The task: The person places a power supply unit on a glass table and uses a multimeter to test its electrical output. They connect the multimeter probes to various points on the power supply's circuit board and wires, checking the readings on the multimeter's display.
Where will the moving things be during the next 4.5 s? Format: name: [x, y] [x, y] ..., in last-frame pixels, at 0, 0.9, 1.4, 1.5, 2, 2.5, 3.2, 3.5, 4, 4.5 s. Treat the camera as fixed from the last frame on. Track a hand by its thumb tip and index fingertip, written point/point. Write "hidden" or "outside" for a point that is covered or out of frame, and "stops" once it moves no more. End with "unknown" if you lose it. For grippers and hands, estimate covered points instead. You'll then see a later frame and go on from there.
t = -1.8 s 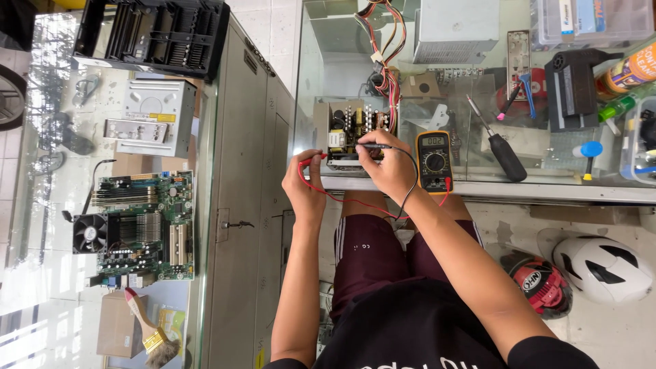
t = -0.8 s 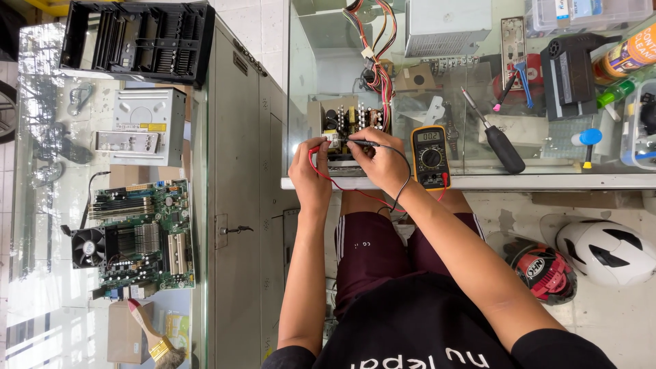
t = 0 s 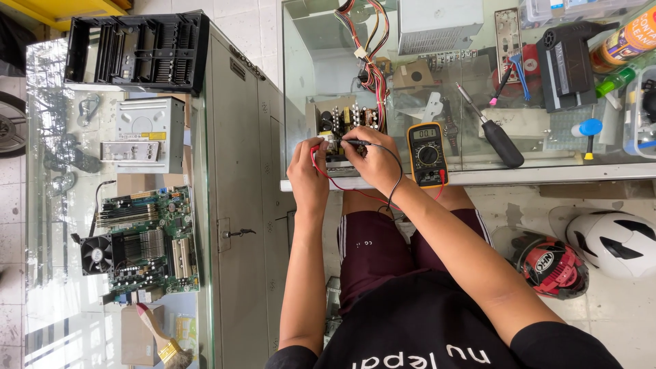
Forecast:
red multimeter probe: [317, 149] [316, 149] [323, 126] [330, 120] [313, 108] [303, 105] [333, 108] [339, 106] [329, 105] [334, 109]
black multimeter probe: [357, 141] [358, 143] [392, 104] [380, 108] [359, 88] [357, 90] [384, 99] [372, 112] stops
left hand: [324, 144]/[324, 142] [324, 143]/[325, 141] [333, 122]/[332, 122] [338, 116]/[339, 118] [322, 105]/[326, 109] [312, 100]/[315, 106] [347, 106]/[344, 108] [349, 105]/[347, 108] [339, 105]/[334, 117] [346, 108]/[335, 122]
right hand: [344, 139]/[343, 139] [346, 138]/[344, 140] [375, 108]/[372, 108] [371, 111]/[365, 109] [350, 96]/[351, 99] [347, 98]/[345, 96] [372, 105]/[370, 100] [365, 118]/[364, 115] stops

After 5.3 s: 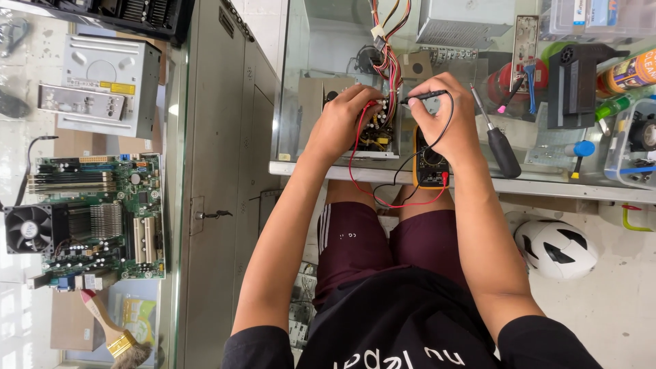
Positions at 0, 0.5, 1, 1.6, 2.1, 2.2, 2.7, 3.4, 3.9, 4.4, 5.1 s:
red multimeter probe: [371, 105] [370, 100] [369, 94] [377, 94] [382, 94] [386, 90] [388, 93] [384, 91] [382, 92] [378, 93] [388, 97]
black multimeter probe: [424, 95] [416, 99] [403, 85] [402, 89] [404, 84] [405, 84] [407, 82] [404, 81] [405, 82] [415, 81] [404, 81]
left hand: [379, 106]/[382, 99] [379, 105]/[375, 102] [378, 94]/[370, 96] [385, 95]/[377, 100] [387, 96]/[386, 97] [386, 95]/[385, 97] [390, 95]/[384, 100] [389, 95]/[381, 98] [390, 96]/[382, 97] [393, 97]/[389, 92] [394, 103]/[395, 94]
right hand: [414, 101]/[413, 97] [404, 103]/[401, 101] [393, 89]/[395, 90] [393, 89]/[393, 91] [397, 87]/[395, 89] [399, 88]/[397, 91] [400, 86]/[398, 92] [394, 85]/[395, 91] [392, 85]/[395, 94] [404, 84]/[403, 88] [387, 94]/[394, 92]

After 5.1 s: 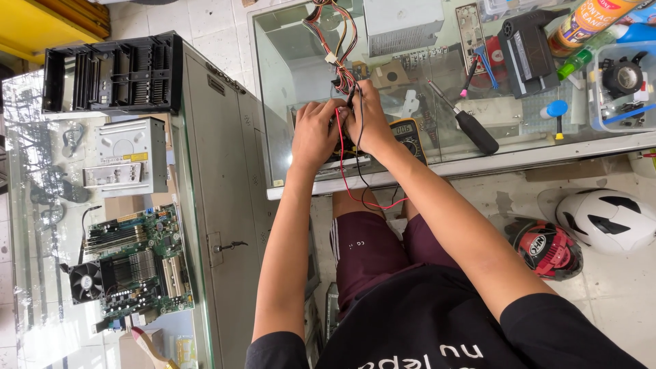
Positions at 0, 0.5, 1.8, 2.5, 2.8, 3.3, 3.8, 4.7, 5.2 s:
red multimeter probe: [338, 110] [334, 109] [339, 111] [338, 111] [330, 110] [314, 204] [335, 194] [338, 191] [324, 197]
black multimeter probe: [353, 93] [353, 94] [353, 94] [352, 95] [355, 92] [376, 191] [361, 192] [361, 189] [365, 195]
left hand: [345, 113]/[345, 106] [345, 113]/[344, 106] [341, 112]/[344, 109] [341, 111]/[344, 110] [338, 113]/[339, 108] [315, 205]/[312, 205] [340, 189]/[336, 196] [342, 187]/[339, 194] [329, 193]/[322, 201]
right hand: [342, 108]/[346, 104] [343, 105]/[348, 104] [349, 104]/[350, 106] [351, 108]/[354, 111] [346, 101]/[351, 106] [367, 190]/[369, 187] [356, 185]/[357, 183] [352, 182]/[353, 182] [356, 186]/[357, 186]

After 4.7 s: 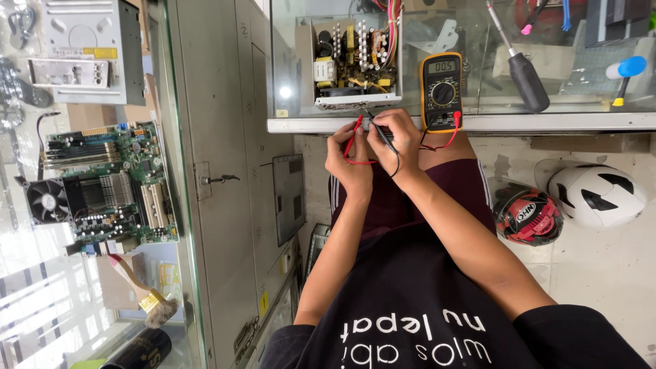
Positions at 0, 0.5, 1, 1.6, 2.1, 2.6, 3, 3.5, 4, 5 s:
red multimeter probe: [355, 131] [341, 136] [342, 39] [318, 33] [339, 35] [323, 32] [332, 29] [361, 28] stops
black multimeter probe: [381, 132] [387, 140] [436, 93] [387, 17] [403, 11] [393, 8] outside [411, 21] [392, 31] [395, 29]
left hand: [361, 127]/[355, 134] [348, 132]/[339, 140] [353, 38]/[342, 31] [325, 29]/[304, 22] [349, 33]/[318, 13] [331, 29]/[311, 19] [338, 29]/[339, 22] [370, 37]/[369, 32] [373, 42]/[368, 40] [370, 39]/[367, 40]
right hand: [372, 122]/[374, 123] [377, 127]/[379, 127] [416, 88]/[414, 88] [372, 19]/[374, 15] [393, 15]/[387, 9] [376, 5]/[380, 17] outside [397, 31]/[401, 29] [387, 46]/[388, 36] [391, 42]/[390, 35]

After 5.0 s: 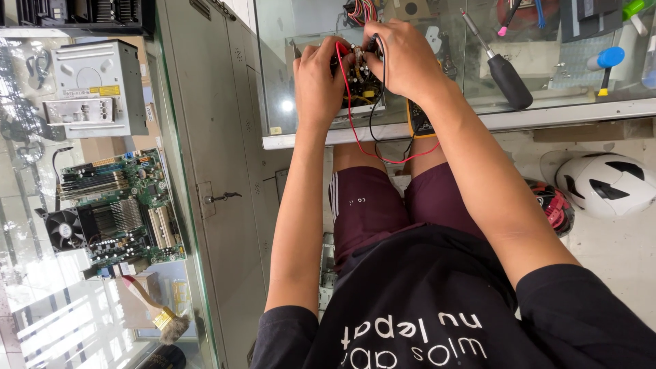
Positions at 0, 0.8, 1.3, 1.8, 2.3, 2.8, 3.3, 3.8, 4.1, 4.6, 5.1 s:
black multimeter probe: [372, 43] [370, 44] [372, 43] [376, 40] [376, 54] [382, 48] [374, 52] [373, 50] [376, 55] [378, 57] [387, 85]
right hand: [370, 56]/[368, 49] [369, 57]/[368, 49] [367, 56]/[366, 50] [365, 50]/[368, 45] [368, 64]/[370, 61] [371, 58]/[372, 56] [369, 60]/[369, 57] [367, 55]/[368, 55] [366, 65]/[368, 59] [368, 61]/[369, 58] [375, 80]/[374, 80]

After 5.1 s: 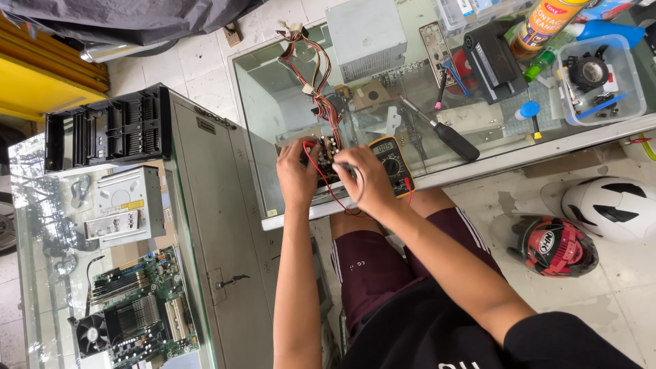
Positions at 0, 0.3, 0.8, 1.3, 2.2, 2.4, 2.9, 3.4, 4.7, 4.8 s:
red multimeter probe: [308, 146] [298, 144] [301, 143] [304, 144] [310, 142] [314, 143] [309, 143] [315, 149] [304, 242] [310, 233]
black multimeter probe: [346, 166] [346, 248] [367, 220] [370, 198] [328, 123] [329, 122] [334, 118] [360, 149] [400, 176] [396, 178]
left hand: [318, 146]/[316, 140] [311, 140]/[308, 136] [313, 141]/[310, 138] [313, 142]/[313, 138] [317, 142]/[318, 133] [319, 144]/[321, 135] [318, 144]/[317, 134] [328, 150]/[323, 144] [301, 240]/[305, 237] [309, 232]/[313, 228]
right hand: [336, 164]/[335, 164] [333, 247]/[332, 242] [354, 218]/[354, 214] [362, 196]/[360, 191] [326, 128]/[326, 127] [326, 129]/[327, 127] [331, 125]/[330, 123] [351, 155]/[350, 153] [386, 182]/[389, 178] [384, 185]/[386, 181]

